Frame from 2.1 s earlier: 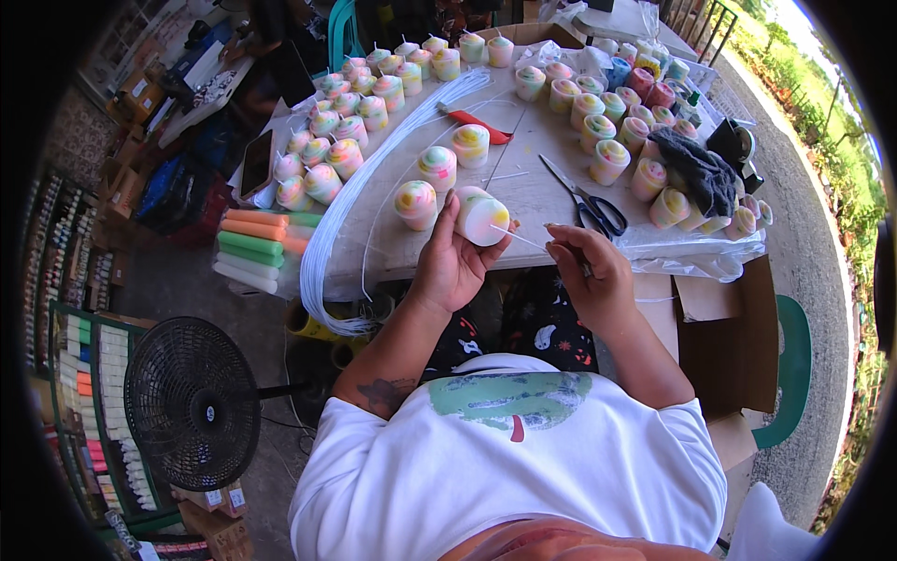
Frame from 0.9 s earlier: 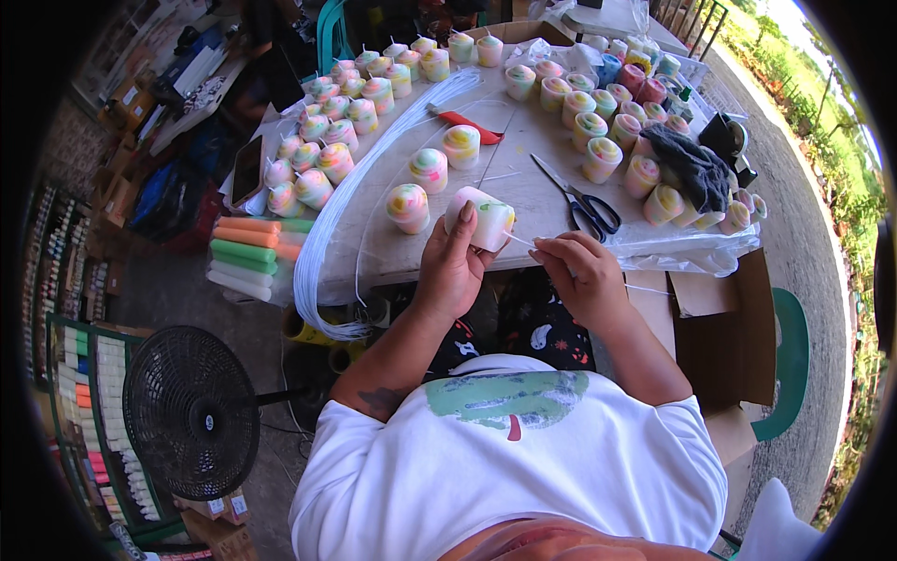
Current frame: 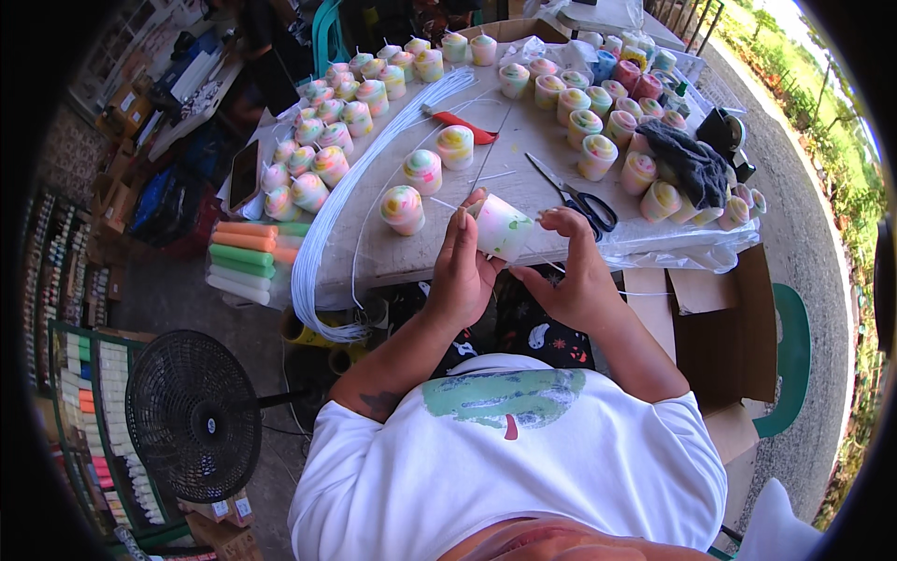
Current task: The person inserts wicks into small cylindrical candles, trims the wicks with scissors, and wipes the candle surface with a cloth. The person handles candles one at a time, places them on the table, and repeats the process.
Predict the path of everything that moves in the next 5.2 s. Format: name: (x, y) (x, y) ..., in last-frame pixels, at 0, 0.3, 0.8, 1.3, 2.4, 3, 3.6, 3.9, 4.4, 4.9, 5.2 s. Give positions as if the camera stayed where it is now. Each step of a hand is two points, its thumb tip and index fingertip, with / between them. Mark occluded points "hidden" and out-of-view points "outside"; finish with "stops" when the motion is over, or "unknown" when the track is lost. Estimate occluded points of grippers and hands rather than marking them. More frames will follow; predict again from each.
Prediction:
pastel marbled candle: (500, 229) (530, 244) (603, 252) (496, 281) (499, 251) (512, 251) (507, 257) (512, 256) (504, 257) (502, 254) (490, 232)
black-handled scissors: (573, 199) (573, 199) (573, 199) (573, 199) (614, 200) (657, 246) (647, 244) (619, 240) (582, 241) (596, 225) (588, 228)
long white wick string: (555, 266) (445, 212) (380, 285) (358, 255) (356, 252) (354, 253) (354, 258) (356, 253) stops
left hand: (473, 217)/(485, 195) (355, 189)/(383, 171) (176, 322)/(188, 307) (489, 328)/(475, 225) (517, 277)/(501, 231) (521, 278)/(508, 232) (519, 274)/(509, 231) (519, 278)/(509, 236) (518, 281)/(508, 235) (516, 274)/(495, 228) (497, 263)/(475, 211)
right hand: (519, 266)/(539, 216) (532, 275)/(538, 210) (607, 273)/(603, 221) (509, 318)/(495, 255) (598, 234)/(592, 179) (602, 265)/(632, 208) (580, 267)/(599, 211) (588, 265)/(616, 210) (561, 268)/(584, 213) (564, 253)/(577, 197) (593, 245)/(597, 218)

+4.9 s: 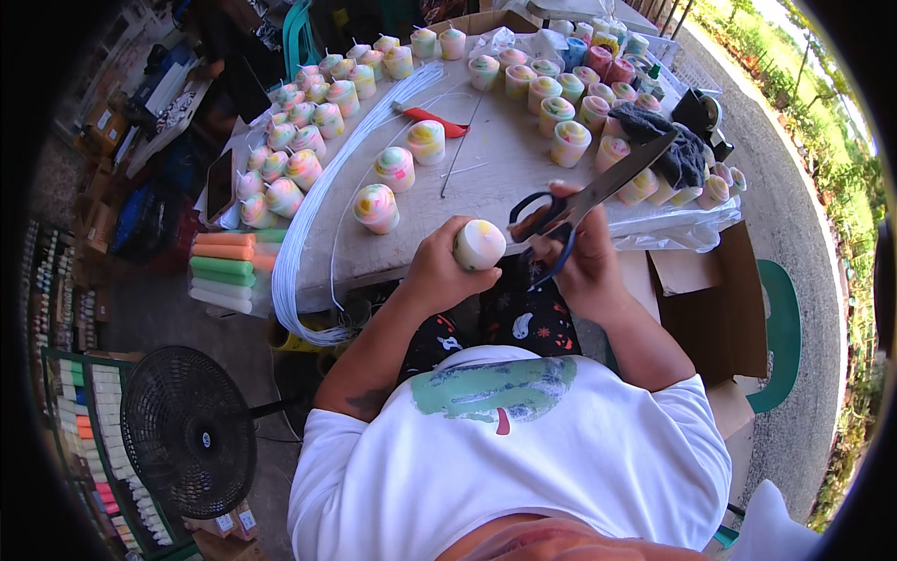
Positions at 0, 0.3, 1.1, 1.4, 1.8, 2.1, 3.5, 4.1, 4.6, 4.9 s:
pastel marbled candle: (479, 245) (467, 224) (530, 171) (702, 306) hidden hidden hidden hidden hidden hidden
pastel marbled candle: (376, 208) (376, 208) (376, 208) (376, 208) (376, 208) (376, 208) (535, 239) (539, 241) stops
black-handled scissors: (572, 210) (566, 214) (531, 168) stops
long white wick string: (334, 252) (334, 251) (430, 236) (519, 320) (599, 306) (583, 284) (596, 264) stops
left hand: (495, 265)/(471, 220) (475, 255)/(450, 204) (345, 318)/(358, 289) (329, 348)/(335, 343) (539, 295)/(528, 290) (562, 278)/(552, 270) (505, 210)/(535, 222) (516, 218)/(538, 220) (521, 221)/(540, 221) (526, 224)/(544, 224)
right hand: (541, 241)/(551, 184) (572, 231)/(574, 204) (525, 194)/(531, 141) (694, 306)/(696, 273) (649, 300)/(649, 282) (572, 292)/(565, 274) (591, 287)/(594, 273) (587, 285)/(592, 274) stops

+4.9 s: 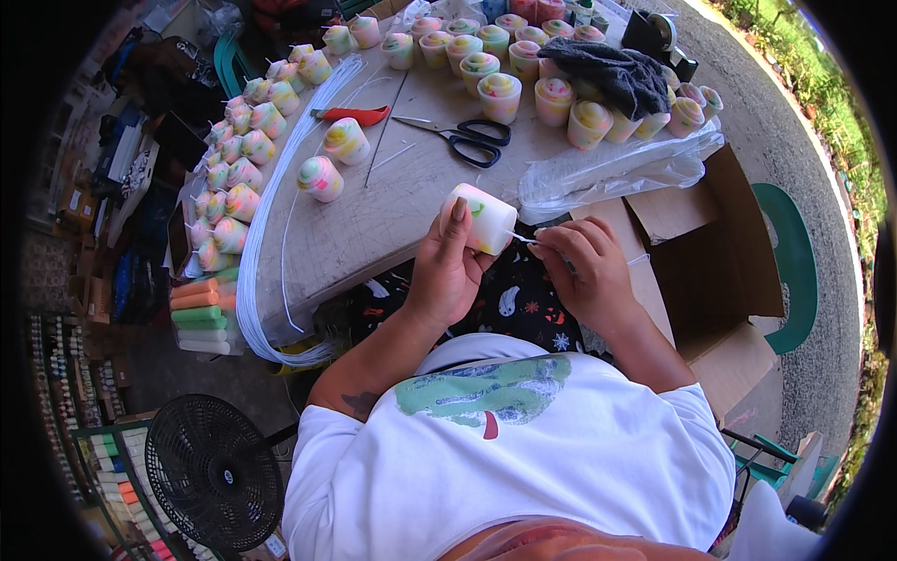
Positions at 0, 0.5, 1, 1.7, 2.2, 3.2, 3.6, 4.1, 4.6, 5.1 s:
pastel marbled candle: (479, 219) (360, 180) (320, 200) (305, 206) stops
pastel marbled candle: (345, 140) (345, 140) (345, 140) (393, 135) (485, 200) (340, 234) (337, 236) (339, 200) (346, 216) (435, 239)
thin metal rod: (383, 132) (383, 132) (383, 132) (383, 132) (383, 132) (387, 124) (433, 107) (437, 234) (440, 221) (467, 230)
long white wick string: (524, 238) (561, 216) (571, 202) (555, 208) (527, 228) (421, 328) stops
left hand: (453, 204)/(480, 197) (392, 189)/(349, 161) (347, 183)/(303, 156) (394, 135)/(377, 122) (448, 177)/(486, 179) (372, 237)/(312, 213) (368, 234)/(313, 216) (307, 195)/(341, 173) (378, 225)/(313, 171) (416, 222)/(402, 165)
right hand: (538, 252)/(543, 237) (574, 243)/(571, 232) (578, 231)/(580, 225) (570, 238)/(568, 229) (545, 252)/(546, 243) (372, 155)/(387, 133) (428, 118)/(431, 122) (540, 254)/(501, 237) (572, 248)/(534, 226) (515, 248)/(494, 235)

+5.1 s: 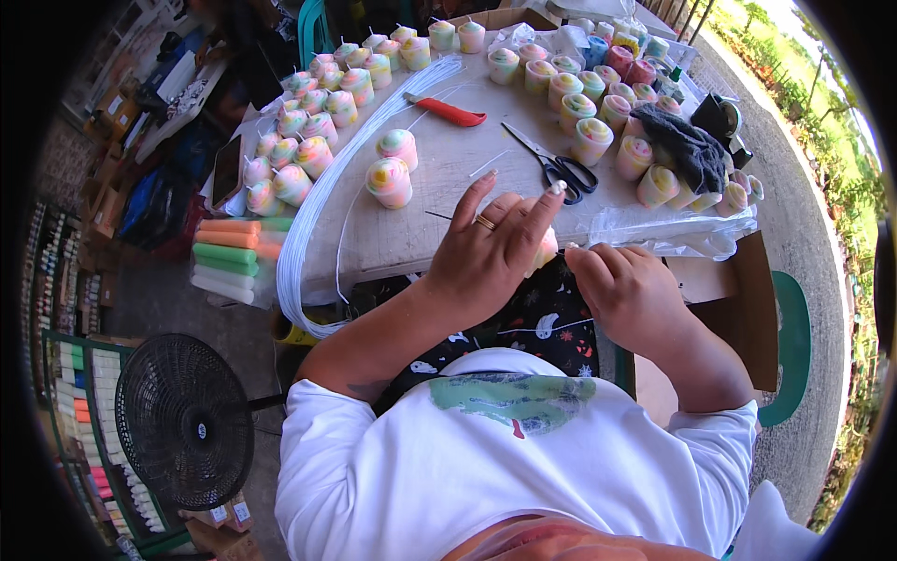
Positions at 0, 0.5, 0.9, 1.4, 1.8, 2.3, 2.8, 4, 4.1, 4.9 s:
pastel marbled candle: (541, 248) (442, 215) (438, 210) (427, 196) (429, 199) (468, 217) (382, 179) hidden hidden (579, 142)
thin metal rod: (561, 250) (641, 222) (547, 223) (510, 238) (513, 236) (508, 238) (517, 205) (455, 144) stops
dark gray cloth: (683, 146) (683, 146) (683, 146) (683, 146) (683, 146) (683, 146) (683, 146) (612, 219) (582, 205) (571, 213)
left hand: (512, 229)/(533, 174) (460, 227)/(421, 159) (441, 204)/(425, 167) (378, 172)/(430, 164) (388, 174)/(423, 163) (467, 202)/(464, 180) (372, 158)/(380, 151) (516, 174)/(537, 173) (508, 175)/(524, 170) (488, 183)/(530, 179)
right hand: (594, 276)/(584, 260) (672, 247)/(670, 234) (634, 272)/(621, 251) (602, 288)/(585, 264) (601, 287)/(586, 261) (550, 273)/(543, 258) (570, 243)/(567, 236) (519, 230)/(525, 191) (513, 194)/(534, 172) (627, 110)/(603, 97)

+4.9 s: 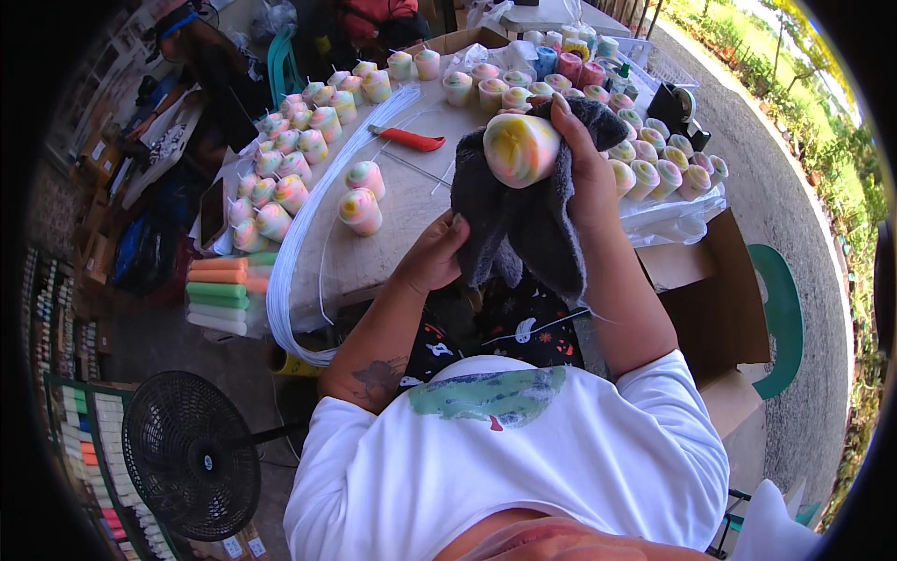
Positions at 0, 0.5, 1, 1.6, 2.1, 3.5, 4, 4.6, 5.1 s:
pastel marbled candle: (521, 150) (457, 198) (486, 224) (427, 206) (429, 205) (501, 237) (504, 236) (532, 241) (555, 248)
dark gray cloth: (526, 217) (481, 228) (514, 221) (625, 140) (605, 153) stops
long white wick string: (549, 324) (549, 324) (549, 324) (549, 324) (587, 315) (546, 254) (545, 254) (564, 263) (584, 260)
left hand: (444, 201)/(484, 192) (444, 190)/(449, 190) (500, 263)/(472, 197) (438, 219)/(411, 175) (447, 223)/(414, 178) (491, 224)/(502, 222) (500, 228)/(504, 221) (539, 242)/(522, 229) (568, 259)/(548, 233)
right hand: (560, 112)/(539, 104) (446, 232)/(454, 205) (511, 168)/(486, 183) (650, 63)/(676, 71) (526, 345)/(522, 336) (568, 271)/(571, 258) (568, 273)/(570, 261) (571, 270)/(576, 256) (582, 275)/(588, 257)

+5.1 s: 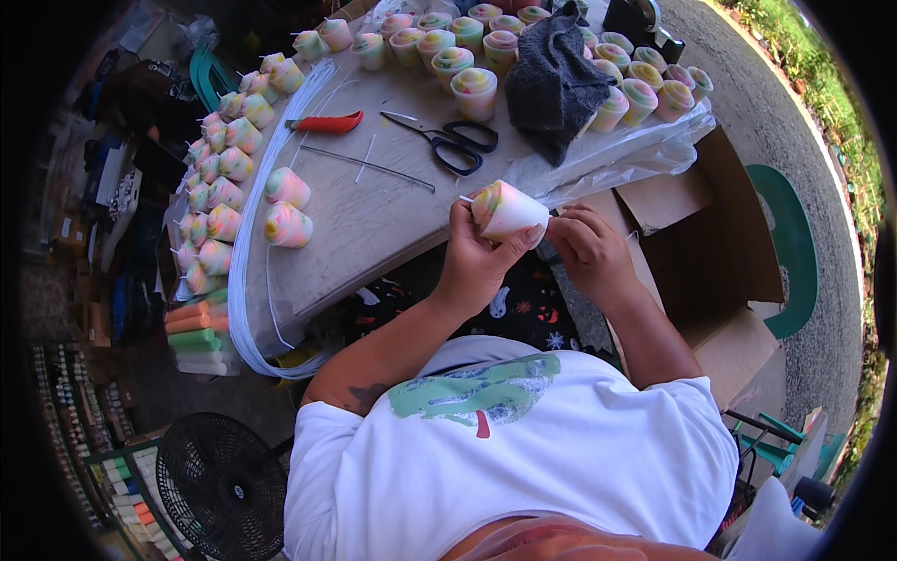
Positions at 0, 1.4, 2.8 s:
pastel marbled candle: (509, 213) (697, 94) (362, 132)
long white wick string: (552, 215) (365, 120) (361, 280)
left hand: (524, 226)/(497, 196) (87, 279)/(108, 218) (191, 266)/(163, 263)
right hand: (548, 238)/(551, 218) (671, 107)/(670, 69) (397, 142)/(367, 92)

